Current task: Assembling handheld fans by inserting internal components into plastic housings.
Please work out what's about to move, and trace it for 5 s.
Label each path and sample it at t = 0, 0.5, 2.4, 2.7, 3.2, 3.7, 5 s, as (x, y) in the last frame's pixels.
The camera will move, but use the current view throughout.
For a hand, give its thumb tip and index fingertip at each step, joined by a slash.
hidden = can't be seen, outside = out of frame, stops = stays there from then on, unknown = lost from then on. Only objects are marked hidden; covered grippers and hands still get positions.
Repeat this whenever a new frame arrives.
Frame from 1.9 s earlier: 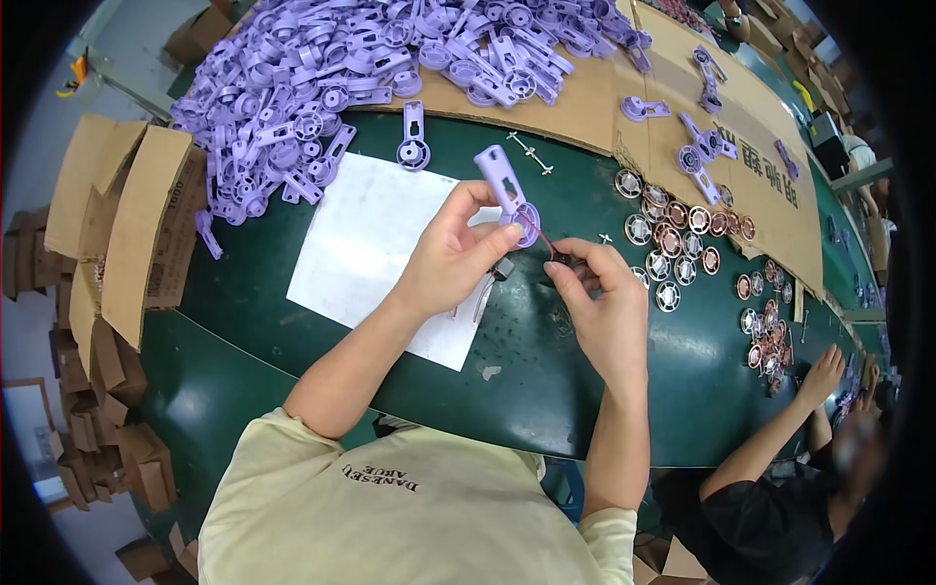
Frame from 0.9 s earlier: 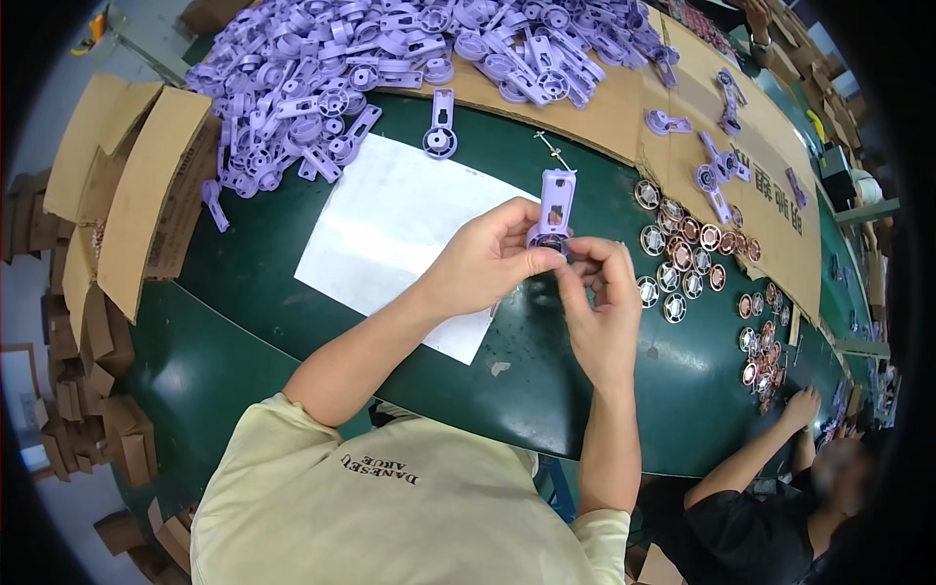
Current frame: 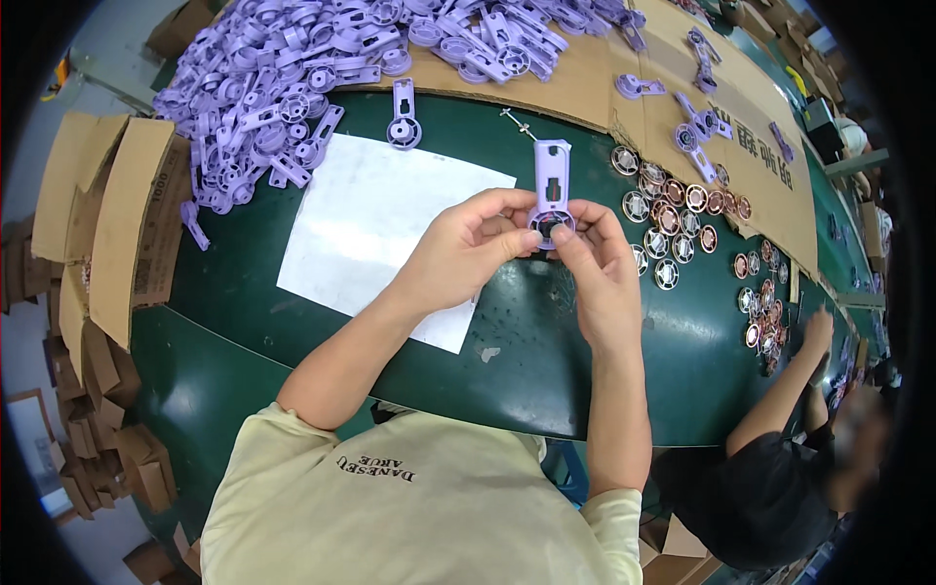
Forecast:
purple fan housing: (551, 195) (557, 204) (720, 166) stops
purple fan housing: (404, 116) (404, 116) (485, 158) (526, 189) (533, 194) (528, 201) (541, 204)
small motor with wires: hidden hidden (559, 233) (569, 262) (579, 260) (579, 258) (546, 233)
left hand: (532, 238)/(540, 207) (537, 248)/(544, 222) (470, 173)/(489, 165) (502, 210)/(518, 191) (508, 218)/(526, 196) (528, 236)/(531, 198) (526, 241)/(533, 212)
right hand: (561, 228)/(560, 207) (561, 229)/(559, 211) (552, 212)/(553, 210) (538, 236)/(541, 232) (544, 237)/(539, 234) (549, 230)/(551, 224) (543, 240)/(554, 228)

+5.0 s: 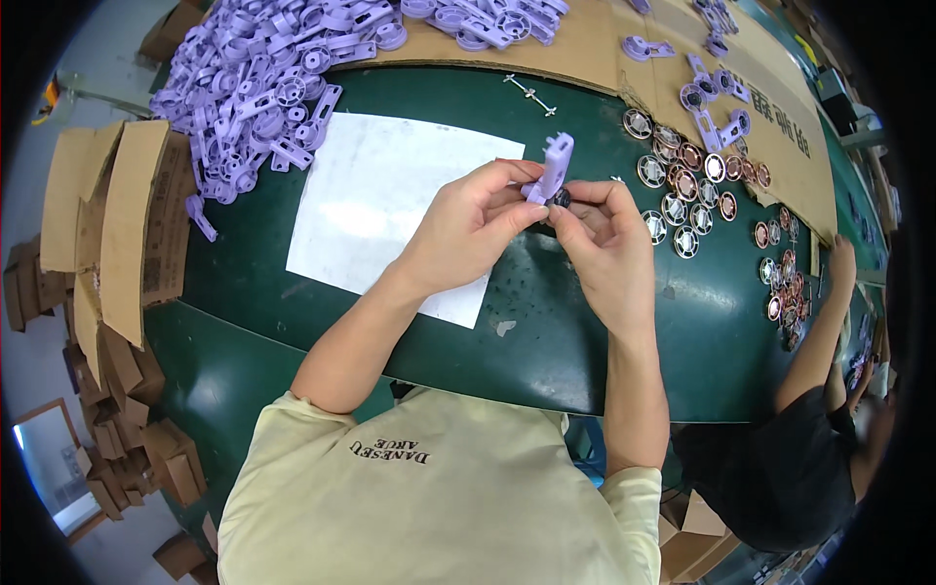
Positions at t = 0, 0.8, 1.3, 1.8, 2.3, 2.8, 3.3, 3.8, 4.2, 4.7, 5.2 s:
purple fan housing: (551, 170) (540, 162) (554, 167) (550, 167) (593, 143) hidden hidden hidden hidden hidden hidden
purple fan housing: hidden hidden hidden hidden hidden hidden (493, 119) (493, 148) (517, 164) (529, 162) (527, 174)
small motor with wires: hidden hidden hidden hidden hidden (513, 212) (514, 243) (562, 221) (573, 230) stops
purple fan housing: hidden hidden hidden hidden hidden (485, 71) (459, 90) (447, 108) stops
left hand: (538, 210)/(544, 179) (534, 200)/(544, 176) (544, 222)/(548, 195) (551, 216)/(544, 186) (558, 167)/(547, 139) (476, 89)/(453, 66) (476, 127)/(452, 104) (485, 159)/(492, 151) (509, 180)/(521, 176) (518, 188)/(531, 170) (527, 205)/(528, 173)
right hand: (555, 207)/(567, 195) (563, 197)/(562, 178) (562, 197)/(559, 184) (552, 207)/(555, 179) (600, 165)/(598, 158) (533, 199)/(528, 187) (516, 252)/(514, 235) (562, 181)/(551, 181) (568, 179)/(561, 184) (541, 205)/(550, 217) (537, 211)/(544, 221)

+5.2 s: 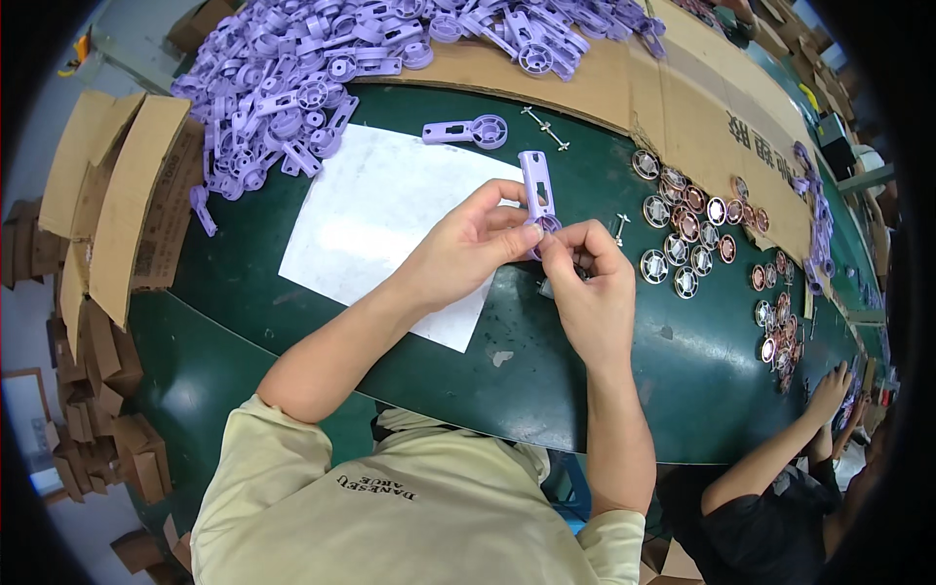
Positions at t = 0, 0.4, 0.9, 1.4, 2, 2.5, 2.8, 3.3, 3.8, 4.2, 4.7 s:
purple fan housing: (538, 202) (541, 207) (499, 168) (548, 193) (527, 202) (538, 194) (534, 203) (557, 214) (548, 203) (553, 181) (698, 85)
small motor with wires: (582, 263) (591, 259) (560, 253) (563, 227) (528, 230) (531, 228) (527, 234) (557, 248) (553, 238) (552, 217) hidden
left hand: (535, 233)/(538, 202) (542, 237)/(543, 207) (500, 188)/(498, 167) (539, 241)/(541, 211) (533, 241)/(538, 206) (537, 237)/(547, 211) (534, 233)/(545, 215) (537, 255)/(549, 230) (536, 243)/(542, 222) (559, 231)/(537, 207) (482, 181)/(489, 140)
right hand: (544, 240)/(550, 251) (553, 239)/(561, 240) (543, 257)/(546, 240) (557, 240)/(566, 220) (558, 242)/(562, 221) (550, 234)/(555, 215) (547, 239)/(550, 221) (565, 234)/(563, 218) (554, 239)/(558, 219) (553, 216)/(560, 201) (580, 232)/(583, 229)

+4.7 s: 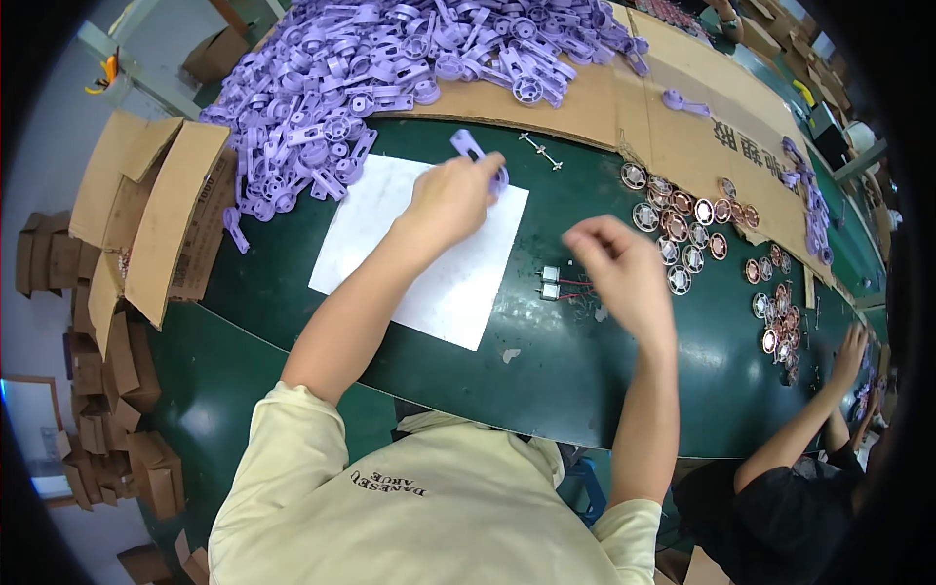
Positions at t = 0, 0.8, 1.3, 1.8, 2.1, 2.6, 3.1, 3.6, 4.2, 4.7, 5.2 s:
purple fan housing: (480, 159) (502, 202) (530, 195) (539, 213) (536, 212) (538, 215) (541, 219) stops
small motor with wires: (550, 273) (576, 263) (591, 263) (592, 273) (587, 275) (589, 273) (603, 273) (601, 272) (591, 272) stops
left hand: (489, 202)/(494, 166) (512, 229)/(501, 220) (514, 203)/(537, 206) (534, 224)/(544, 227) (536, 231)/(542, 208) (537, 234)/(543, 211) (541, 238)/(545, 216) unknown
right hand: (574, 239)/(578, 238) (563, 265)/(572, 259) (573, 245)/(575, 237) (566, 249)/(578, 254) (561, 253)/(572, 257) (561, 249)/(569, 248) (580, 242)/(580, 239) (578, 240)/(576, 237) (567, 251)/(569, 244) (564, 249)/(567, 241) (565, 250)/(573, 248)

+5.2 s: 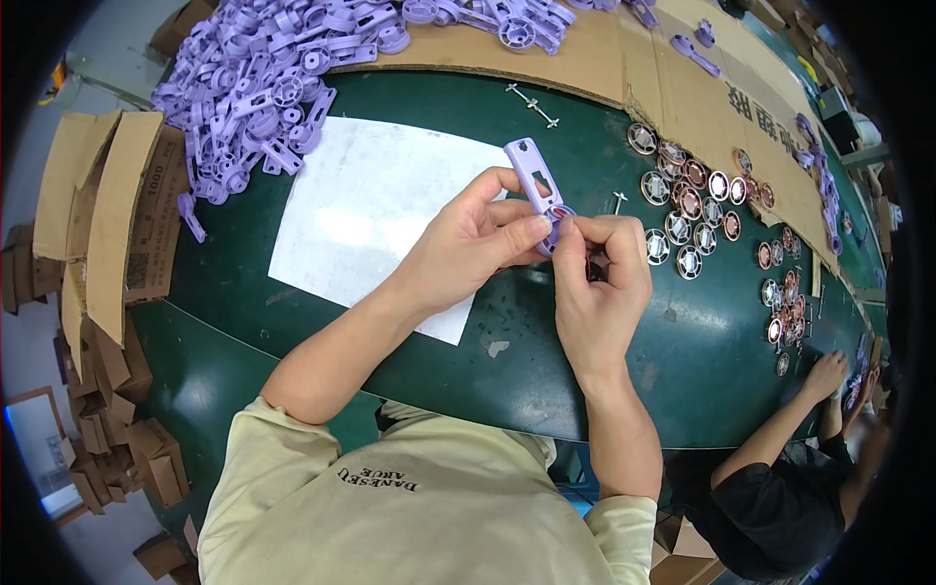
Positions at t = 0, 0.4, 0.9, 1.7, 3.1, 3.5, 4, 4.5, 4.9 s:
purple fan housing: (540, 193) (535, 189) (498, 161) (544, 187) (550, 193) (556, 187) (591, 164) (739, 61) hidden
small motor with wires: (595, 268) (593, 261) (566, 241) (561, 222) (561, 227) (560, 220) hidden hidden hidden
small motor with wires: (536, 239) (536, 239) (536, 239) (536, 239) (536, 239) (536, 239) (536, 239) (543, 245) (578, 249)
left hand: (538, 220)/(543, 192) (541, 224)/(542, 200) (512, 180)/(508, 157) (540, 227)/(545, 203) (538, 238)/(549, 214) (537, 230)/(546, 206) (574, 206)/(562, 179) (474, 91)/(475, 77) outside
right hand: (562, 229)/(572, 227) (559, 229)/(570, 222) (546, 253)/(547, 235) (557, 234)/(568, 211) (567, 216)/(566, 201) (563, 215)/(561, 197) (587, 198)/(594, 180) (546, 254)/(535, 224) (561, 234)/(571, 218)

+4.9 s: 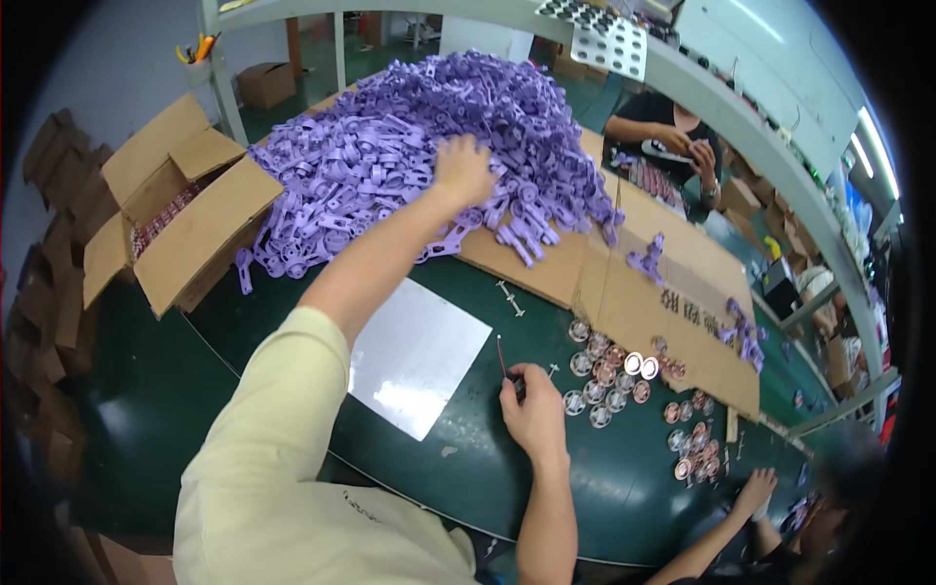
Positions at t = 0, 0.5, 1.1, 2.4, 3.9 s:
small motor with wires: (518, 386) (527, 385) (542, 383) (524, 387) (532, 385)
purple fan housing: hidden hidden (358, 409) (500, 343) (498, 353)
bunch of purple fan housings: (468, 170) (433, 239) (408, 300) stops
left hand: (491, 177)/(480, 154) (461, 240)/(448, 213) (376, 398)/(353, 359) (493, 358)/(501, 346) (495, 365)/(503, 352)
right hand: (509, 381)/(518, 372) (522, 375)/(523, 363) (534, 366)/(537, 372) (508, 372)/(518, 378) (513, 371)/(519, 369)

